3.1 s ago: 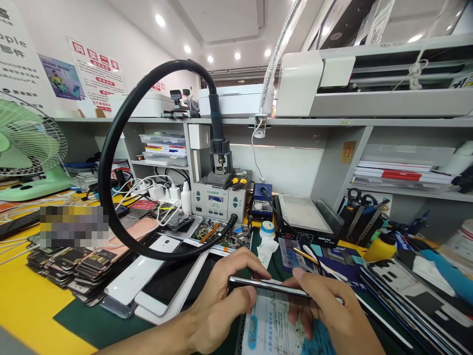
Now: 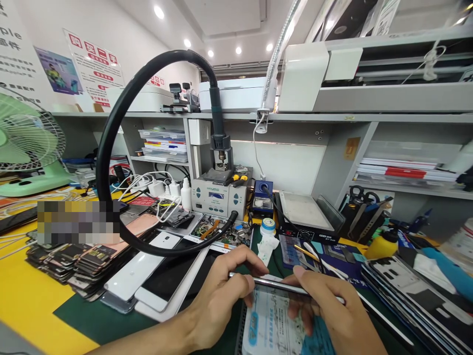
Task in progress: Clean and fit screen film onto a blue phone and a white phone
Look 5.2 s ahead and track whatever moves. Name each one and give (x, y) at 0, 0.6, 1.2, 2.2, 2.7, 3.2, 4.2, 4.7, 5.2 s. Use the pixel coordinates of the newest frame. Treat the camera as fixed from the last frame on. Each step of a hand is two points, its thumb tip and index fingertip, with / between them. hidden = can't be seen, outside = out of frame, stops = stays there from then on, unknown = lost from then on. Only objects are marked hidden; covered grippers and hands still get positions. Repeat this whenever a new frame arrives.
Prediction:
left hand: (252, 283)/(265, 280) (250, 283)/(267, 279) (255, 282)/(268, 280) (263, 277)/(266, 275) (263, 277)/(266, 277) (265, 280)/(266, 279) (256, 273)/(267, 277) (251, 272)/(265, 277) (262, 271)/(266, 276)

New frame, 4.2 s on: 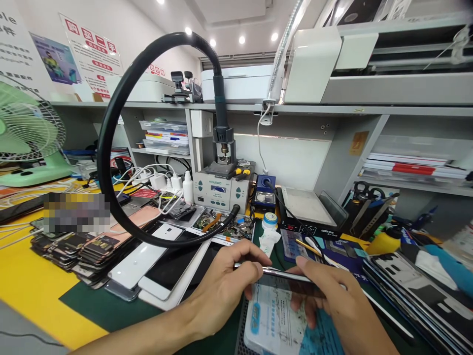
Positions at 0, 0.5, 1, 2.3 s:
right hand: (292, 255)/(284, 279) (293, 254)/(287, 286) (293, 252)/(284, 286) (291, 251)/(296, 293)

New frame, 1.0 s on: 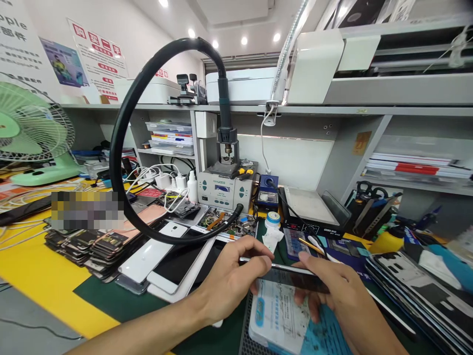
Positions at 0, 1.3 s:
right hand: (296, 249)/(287, 282) (294, 247)/(299, 287)

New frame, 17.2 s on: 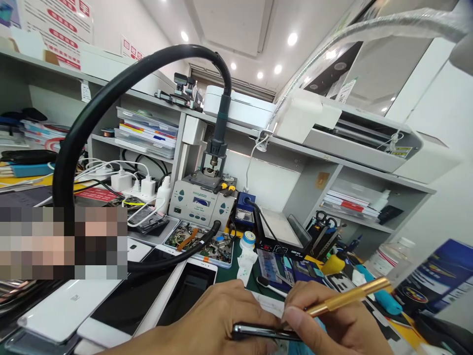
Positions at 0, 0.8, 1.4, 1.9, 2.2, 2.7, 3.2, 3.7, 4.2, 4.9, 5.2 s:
dark blue smartphone: (272, 333) (271, 334) (280, 338) (280, 340) (280, 340) (281, 339) (280, 339) (281, 340) stops
gold-handled craft knife: hidden hidden (351, 251) (315, 255) (302, 258) (296, 263) (287, 271) (284, 272) (284, 265) (283, 266) (281, 262)
left hand: (274, 350)/(287, 334) (272, 352)/(289, 337) (270, 349)/(291, 335) (274, 352)/(292, 343) (271, 352)/(291, 340) (275, 351)/(296, 343) (271, 348)/(292, 339) (274, 349)/(294, 342) (275, 350)/(299, 346) (275, 347)/(302, 342) (274, 348)/(296, 342)

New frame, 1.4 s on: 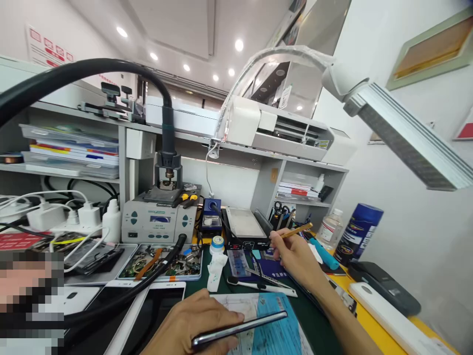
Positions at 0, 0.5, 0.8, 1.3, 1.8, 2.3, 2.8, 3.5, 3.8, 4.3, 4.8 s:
gold-handled craft knife: (295, 232) (274, 241) (265, 247) (262, 253) (255, 263) (252, 265) (252, 258) (252, 259) (250, 256) stops
right hand: (269, 232)/(269, 242) (254, 242)/(252, 245) (253, 244)/(250, 245) (255, 253)/(255, 251) (263, 268)/(264, 264) (262, 276)/(262, 271) (259, 269)/(258, 261) (259, 266)/(259, 259) (255, 265)/(255, 257) (258, 266)/(258, 259) (255, 272)/(256, 267)

